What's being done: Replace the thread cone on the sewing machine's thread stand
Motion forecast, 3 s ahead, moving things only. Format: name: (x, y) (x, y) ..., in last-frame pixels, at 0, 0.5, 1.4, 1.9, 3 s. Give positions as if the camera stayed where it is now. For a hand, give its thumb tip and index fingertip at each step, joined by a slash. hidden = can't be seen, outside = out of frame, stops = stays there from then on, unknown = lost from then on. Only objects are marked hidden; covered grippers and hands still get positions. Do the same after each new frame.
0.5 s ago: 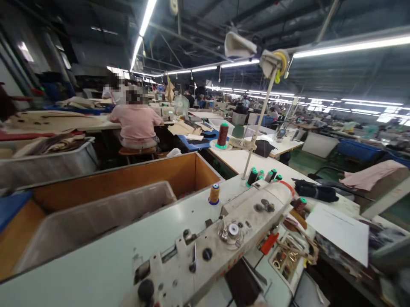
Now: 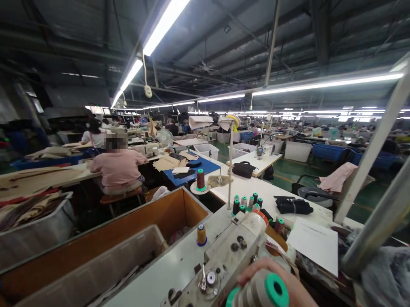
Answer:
light grey thread cone with green core: (259, 293) (265, 185) (254, 171) (255, 163) (226, 167)
right hand: (263, 306)/(248, 269) (267, 181)/(263, 178) (256, 162)/(252, 165) (262, 155)/(257, 158) (232, 170)/(230, 170)

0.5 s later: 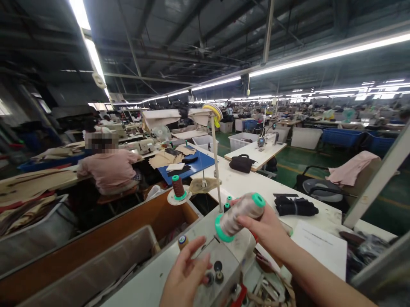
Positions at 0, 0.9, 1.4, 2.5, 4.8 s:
light grey thread cone with green core: (240, 216) (234, 185) (238, 171) (205, 175) (205, 175)
left hand: (213, 246)/(208, 236) (220, 198)/(218, 211) (234, 213)/(228, 226) (212, 195)/(210, 203) (200, 186)/(200, 182)
right hand: (238, 218)/(237, 204) (234, 175)/(232, 176) (245, 162)/(240, 165) (209, 181)/(206, 182) (218, 163)/(220, 166)

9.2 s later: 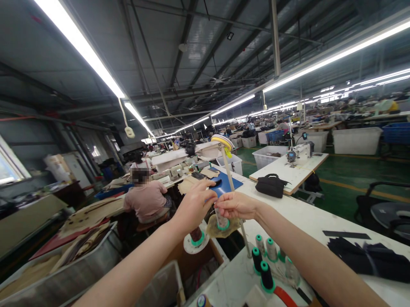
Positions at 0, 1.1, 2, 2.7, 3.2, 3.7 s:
left hand: (216, 198)/(217, 203) (211, 221)/(212, 226) (218, 215)/(212, 218) (215, 210)/(213, 211) (215, 230)/(212, 233) (216, 257)/(214, 259)

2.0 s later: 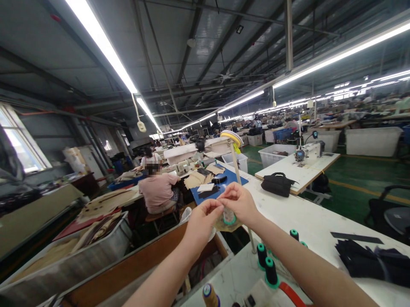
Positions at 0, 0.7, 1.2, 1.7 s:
left hand: (228, 207)/(222, 211) (225, 202)/(222, 204) (225, 222)/(221, 225) (227, 247)/(223, 249)
right hand: (217, 202)/(226, 195) (218, 201)/(228, 195) (224, 198)/(227, 195) (227, 199)/(234, 194)

